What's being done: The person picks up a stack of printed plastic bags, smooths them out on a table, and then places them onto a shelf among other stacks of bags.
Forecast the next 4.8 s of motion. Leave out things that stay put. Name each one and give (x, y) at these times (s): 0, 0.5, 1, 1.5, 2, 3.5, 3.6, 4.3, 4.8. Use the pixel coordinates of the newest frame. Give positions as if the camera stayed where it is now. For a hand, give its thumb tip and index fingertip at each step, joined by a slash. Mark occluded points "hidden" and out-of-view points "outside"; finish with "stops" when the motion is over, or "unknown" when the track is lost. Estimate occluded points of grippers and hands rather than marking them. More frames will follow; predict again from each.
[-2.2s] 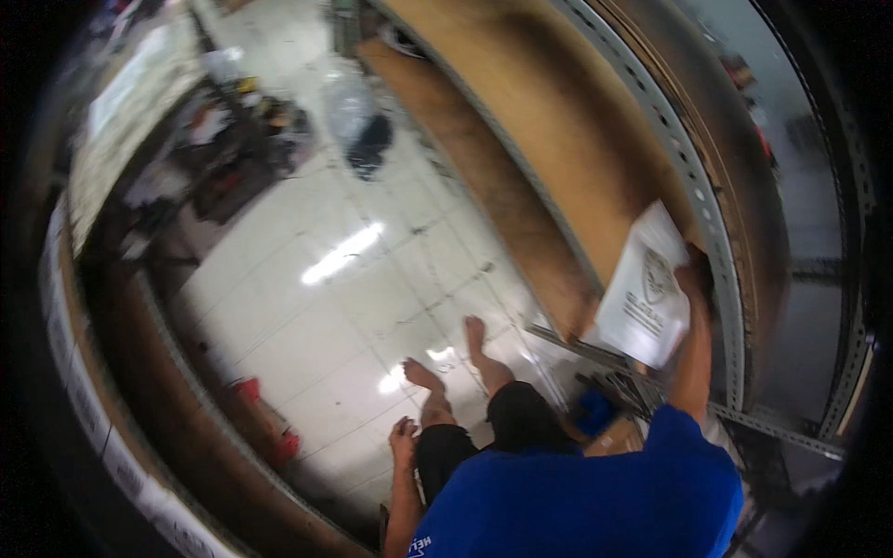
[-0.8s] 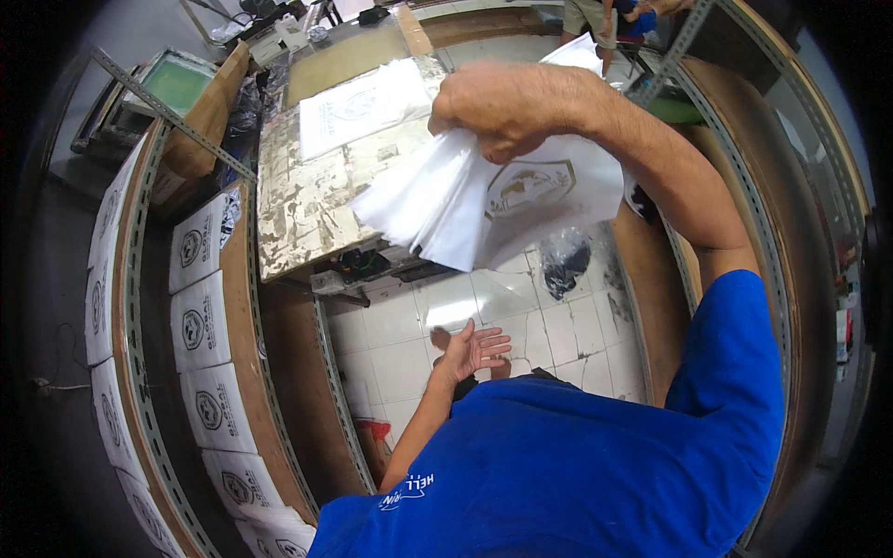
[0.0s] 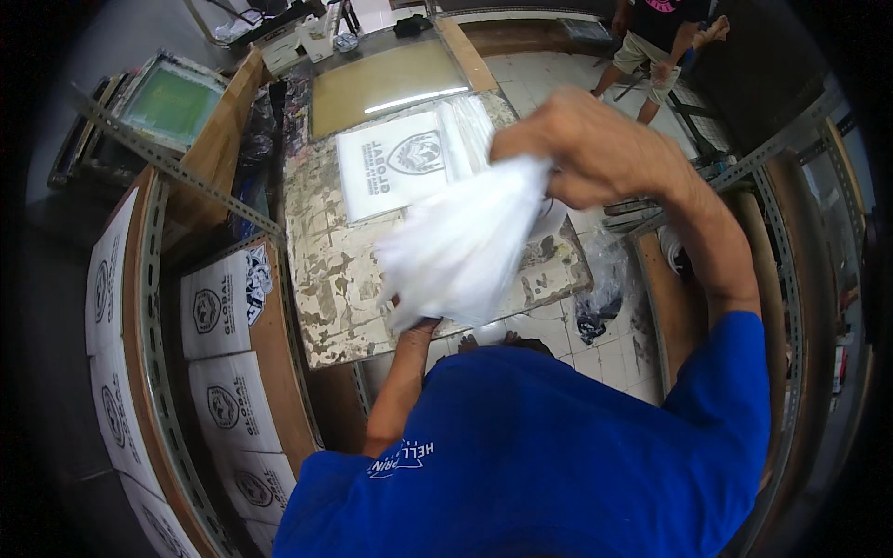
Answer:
stack of white printed plastic bags: (467, 240) (391, 176) (464, 214) (476, 258) (472, 257) (458, 230) (459, 224) stops
left hand: (403, 266)/(439, 255) (431, 235)/(480, 236) (388, 266)/(392, 249) (404, 270)/(397, 257) (405, 258)/(399, 249) (376, 256)/(351, 233) (382, 250)/(362, 230) (380, 238)/(371, 235) (384, 245)/(373, 241)
right hand: (544, 175)/(519, 168) (480, 98)/(432, 88) (548, 205)/(546, 201) (563, 251)/(572, 229) (534, 260)/(551, 242) (532, 255)/(550, 236) (528, 255)/(546, 234) (525, 246)/(542, 224) (528, 247)/(543, 227)

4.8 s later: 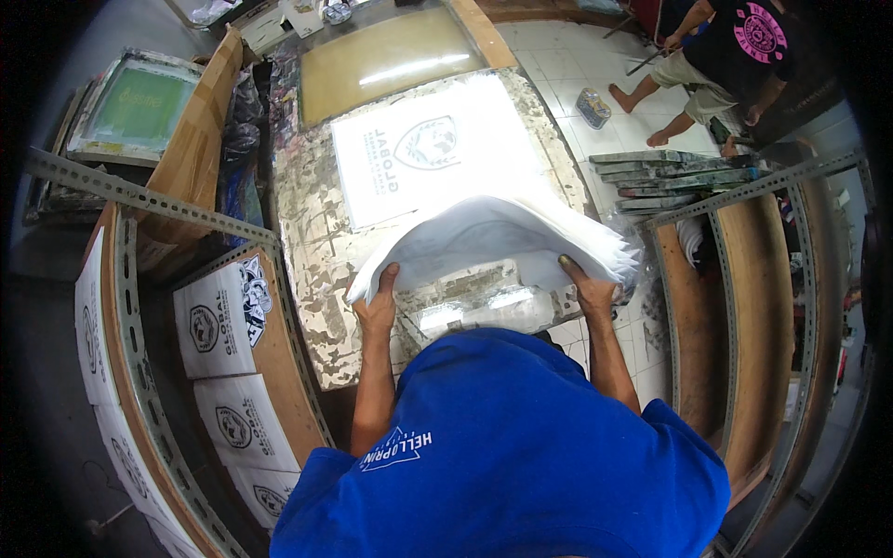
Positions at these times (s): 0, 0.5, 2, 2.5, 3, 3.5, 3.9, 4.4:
stack of white printed plastic bags: (486, 234) (492, 243) (494, 261) (490, 263) (493, 264) stops
left hand: (395, 263)/(380, 256) (400, 262)/(394, 257) (425, 273)/(419, 267) stops
right hand: (559, 262)/(575, 238) (566, 253)/(577, 232) (501, 240)/(520, 208) (536, 226)/(570, 189) (556, 254)/(584, 244) (560, 264)/(575, 242) (564, 265)/(569, 247) (571, 262)/(575, 241)

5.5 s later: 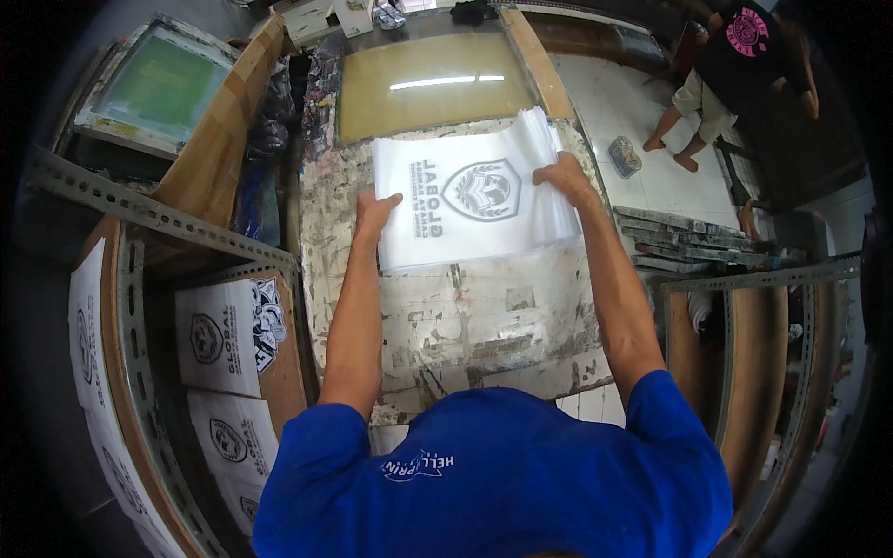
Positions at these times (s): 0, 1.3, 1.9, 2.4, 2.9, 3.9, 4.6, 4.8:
stack of white printed plastic bags: (472, 195) (511, 178) (498, 187) (494, 190) (493, 190) (492, 190) (494, 191) (498, 186)
left hand: (400, 197)/(394, 192) (471, 196)/(468, 191) (462, 200)/(465, 197) (440, 201)/(458, 194) (440, 201)/(456, 195) (441, 202)/(457, 200) (443, 203)/(457, 200) (454, 201)/(461, 195)
right hand: (538, 177)/(549, 165) (476, 192)/(487, 184) (513, 217)/(515, 199) (516, 247)/(516, 212) (541, 230)/(536, 214) (523, 256)/(532, 245) (542, 228)/(548, 226) (555, 225)/(559, 226)

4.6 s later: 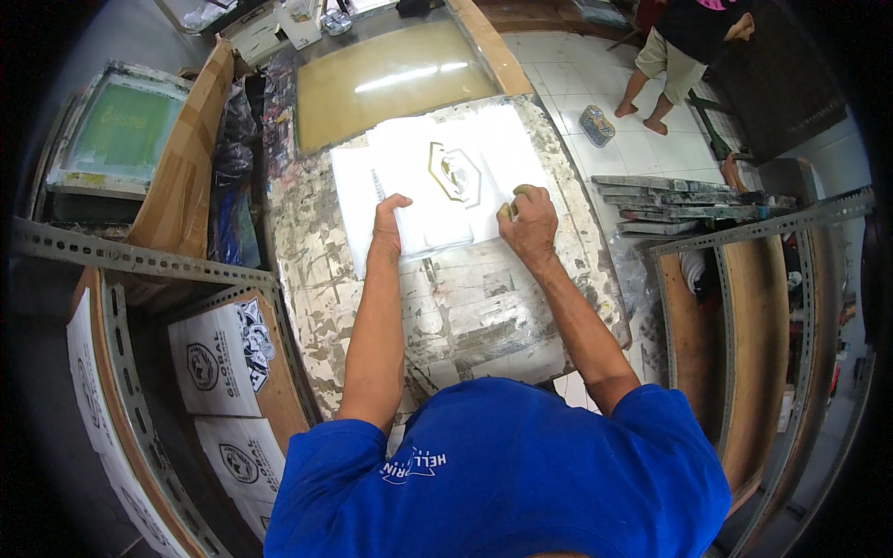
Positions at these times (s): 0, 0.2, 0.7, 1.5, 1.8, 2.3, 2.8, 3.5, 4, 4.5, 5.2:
stack of white printed plastic bags: (455, 179) (458, 174) (490, 165) (444, 185) (435, 186) (444, 181) (443, 179) (439, 180) (434, 181) (445, 179) (456, 178)
left hand: (406, 199)/(420, 194) (416, 195)/(424, 188) (465, 149)/(468, 153) (434, 151)/(474, 166) (454, 168)/(468, 169) (446, 192)/(418, 166) (434, 189)/(407, 158) (365, 212)/(328, 219) (373, 222)/(354, 225) (384, 211)/(366, 199) (421, 187)/(391, 181)
right hand: (509, 209)/(514, 206) (522, 203)/(526, 203) (523, 203)/(527, 206) (477, 189)/(471, 158) (474, 187)/(474, 168) (470, 188)/(470, 166) (471, 187)/(463, 147) (472, 188)/(467, 140) (466, 189)/(465, 141) (477, 186)/(473, 139) (484, 184)/(491, 127)

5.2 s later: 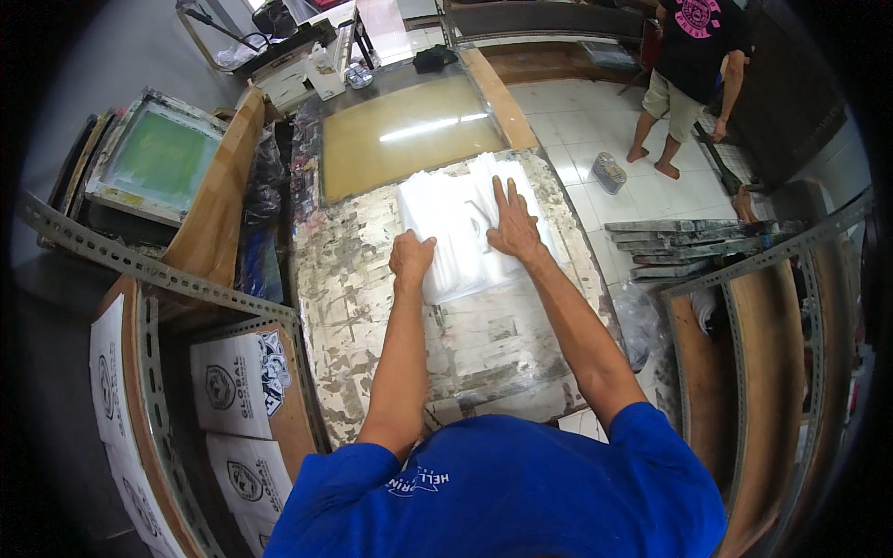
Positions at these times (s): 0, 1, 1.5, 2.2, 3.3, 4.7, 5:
stack of white printed plastic bags: (467, 230) (475, 225) (477, 225) (477, 264) (473, 257) stops
left hand: (435, 238)/(409, 231) (445, 232)/(424, 240) (447, 225)/(432, 222) (483, 314)/(412, 291) (474, 299)/(407, 288) (460, 290)/(431, 278) (460, 303)/(435, 284)
right hand: (493, 235)/(499, 182) (498, 217)/(538, 202) (500, 225)/(519, 204) (494, 322)/(539, 248) (488, 306)/(536, 255) (478, 302)/(528, 271) (477, 302)/(527, 270)

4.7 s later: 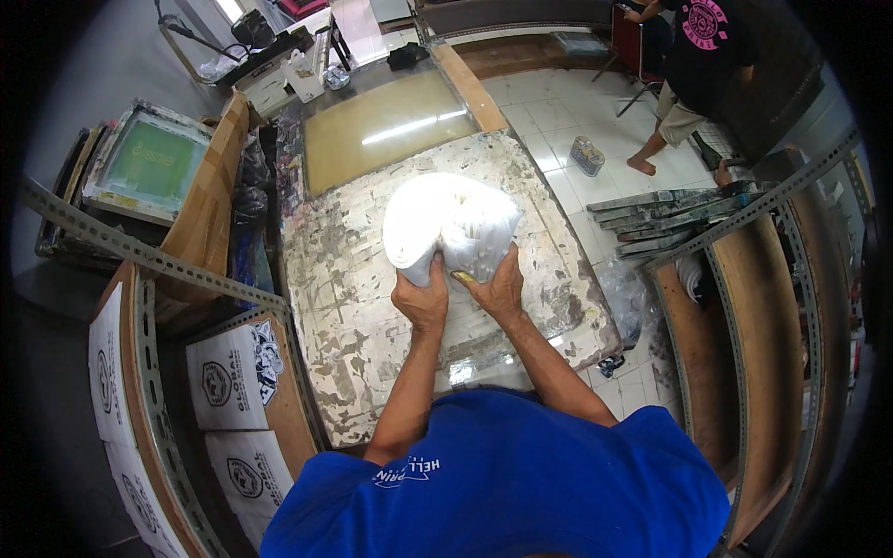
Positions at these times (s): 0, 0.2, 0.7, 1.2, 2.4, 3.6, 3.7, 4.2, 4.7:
stack of white printed plastic bags: (449, 227) (449, 228) (444, 227) (429, 223) (417, 243) (351, 285) (353, 284) (361, 287) (405, 264)
clear packet of orange rubber bands: hidden hidden hidden hidden hidden (506, 300) (504, 301) (559, 275) (625, 242)
left hand: (438, 260)/(410, 252) (438, 272)/(414, 255) (446, 270)/(398, 255) (485, 256)/(391, 254) (453, 258)/(392, 251) (365, 303)/(339, 291) (368, 302)/(341, 292) (381, 305)/(344, 294) (429, 287)/(388, 268)
right hand: (458, 274)/(503, 239) (457, 273)/(502, 238) (457, 273)/(498, 244) (453, 293)/(481, 260) (624, 353)/(647, 330) (515, 305)/(522, 306) (511, 300)/(518, 304) (538, 285)/(539, 293) (646, 247)/(645, 248)

